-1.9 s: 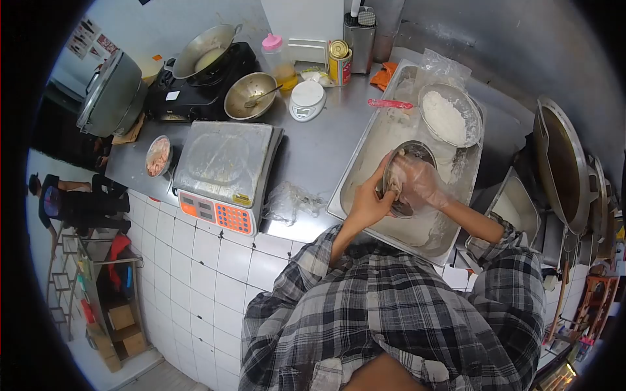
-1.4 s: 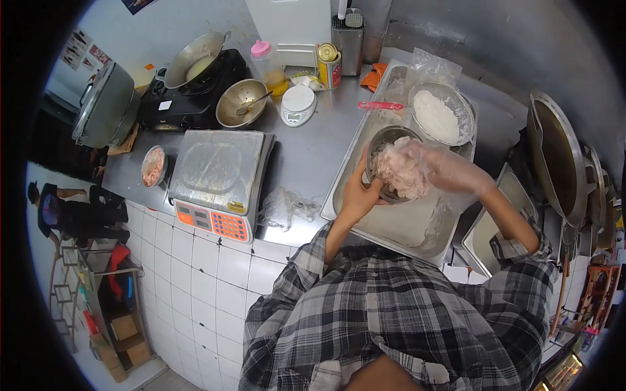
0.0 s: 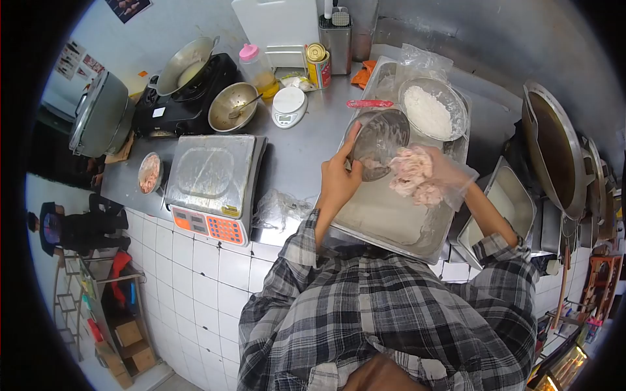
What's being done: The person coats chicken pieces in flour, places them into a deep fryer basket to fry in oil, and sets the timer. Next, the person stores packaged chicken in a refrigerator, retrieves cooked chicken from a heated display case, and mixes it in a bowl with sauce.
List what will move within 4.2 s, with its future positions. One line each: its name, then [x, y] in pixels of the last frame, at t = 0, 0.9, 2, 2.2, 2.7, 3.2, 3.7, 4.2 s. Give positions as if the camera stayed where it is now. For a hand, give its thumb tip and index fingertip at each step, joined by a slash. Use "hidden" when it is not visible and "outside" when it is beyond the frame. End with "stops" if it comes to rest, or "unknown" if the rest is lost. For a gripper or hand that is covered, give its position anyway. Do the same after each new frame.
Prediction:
steel mixing bowl: [377, 145] [375, 146] [149, 213] [165, 193] [191, 170] stops
bunch of raw chicken pieces: [414, 175] [384, 201] [384, 201] [384, 201] [384, 201] [384, 201] [384, 201] [375, 195]
left hand: [354, 163]/[355, 125] [347, 171]/[353, 133] [166, 238]/[164, 231] [170, 219]/[166, 209] [198, 210]/[196, 213] [314, 183]/[305, 163] [309, 178]/[307, 164] [310, 179]/[314, 169]
right hand: [410, 181]/[404, 158] [390, 177]/[376, 158] [397, 174]/[392, 171] [412, 162]/[408, 158] [434, 180]/[430, 178] [411, 167]/[411, 166] [351, 178]/[355, 179] [341, 206]/[338, 209]

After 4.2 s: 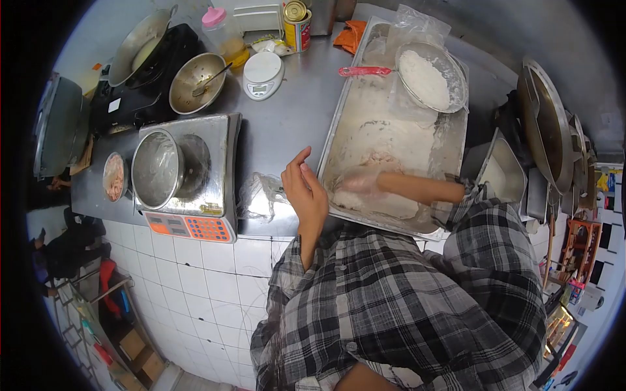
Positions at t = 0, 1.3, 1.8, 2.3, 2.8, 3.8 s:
bunch of raw chicken pieces: [377, 173] [353, 185] [367, 146] [367, 146] [369, 140] [352, 175]
right hand: [338, 188]/[333, 190] [356, 169]/[341, 175] [408, 158]/[409, 159] [326, 189]/[325, 194] [331, 149]/[331, 148] [355, 171]/[352, 156]

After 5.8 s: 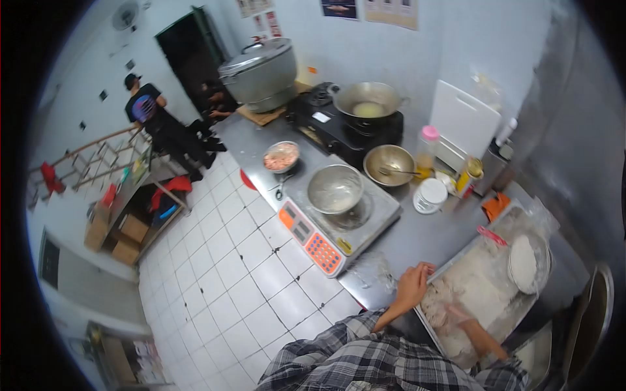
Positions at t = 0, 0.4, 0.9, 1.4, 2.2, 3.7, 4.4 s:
bunch of raw chicken pieces: [442, 308] [444, 310] [453, 306] [441, 309] [456, 310] [463, 297] [448, 304]
right hand: [440, 303]/[444, 298] [446, 308]/[445, 298] [469, 283]/[470, 274] [426, 302]/[437, 285] [459, 302]/[464, 292] [481, 301]/[485, 305] [439, 305]/[438, 302]

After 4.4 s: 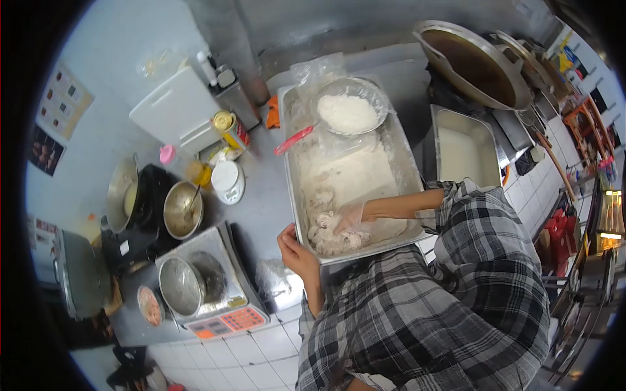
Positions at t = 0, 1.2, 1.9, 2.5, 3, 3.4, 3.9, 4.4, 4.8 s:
bunch of raw chicken pieces: [335, 230] [331, 202] [335, 202] [335, 199] [335, 208] [327, 230] [343, 220] [350, 209] [364, 215]
right hand: [333, 237]/[331, 230] [343, 185]/[338, 172] [343, 185]/[344, 167] [337, 170]/[326, 148] [325, 182]/[322, 165] [333, 245]/[323, 228] [339, 207]/[334, 190] [350, 176]/[356, 161] [340, 183]/[341, 158]

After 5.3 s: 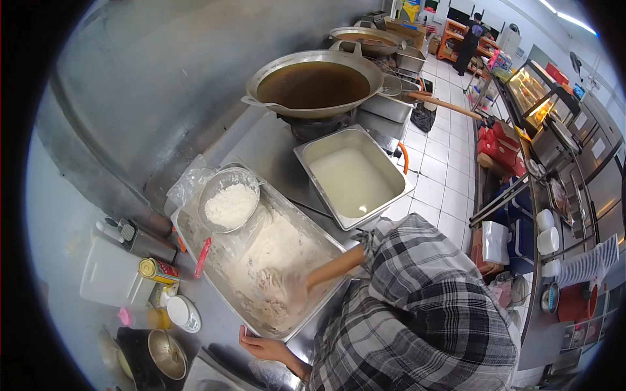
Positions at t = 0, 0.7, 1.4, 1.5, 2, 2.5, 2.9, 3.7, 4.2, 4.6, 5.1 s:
bunch of raw chicken pieces: [274, 290] [268, 301] [258, 295] [258, 296] [261, 295] [267, 318] [269, 305] [275, 303] [272, 298] [278, 298] [260, 302]
right hand: [266, 319]/[262, 308] [256, 294]/[256, 286] [270, 317]/[275, 321] [270, 317]/[274, 322] [251, 273]/[260, 273] [276, 328]/[261, 314] [270, 305]/[262, 282] [286, 313]/[264, 301] [279, 311]/[262, 295] [265, 293]/[254, 274] [258, 308]/[246, 291]

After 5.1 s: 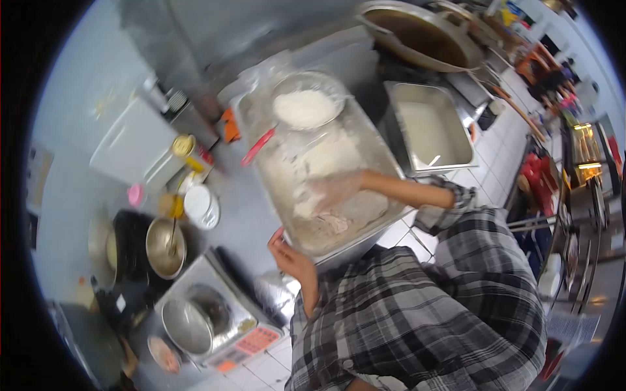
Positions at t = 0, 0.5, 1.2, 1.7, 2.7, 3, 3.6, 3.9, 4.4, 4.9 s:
bunch of raw chicken pieces: [319, 210] [325, 216] [314, 203] [324, 219] [327, 221] [327, 211] [305, 224] [307, 227] [319, 214] [316, 216]
left hand: [277, 242]/[281, 232] [276, 242]/[281, 232] [276, 245]/[280, 234] [277, 244]/[281, 234] [279, 245]/[282, 234] [276, 241]/[281, 232] [275, 243]/[280, 233] [276, 242]/[281, 234] [272, 247]/[274, 236] [240, 330]/[238, 314]
right hand: [312, 217]/[298, 197] [309, 231]/[301, 220] [311, 211]/[310, 193] [312, 208]/[306, 190] [304, 193]/[306, 176] [325, 192]/[308, 175] [314, 234]/[305, 221] [315, 232]/[312, 219] [326, 186]/[320, 166] [321, 185]/[304, 164]

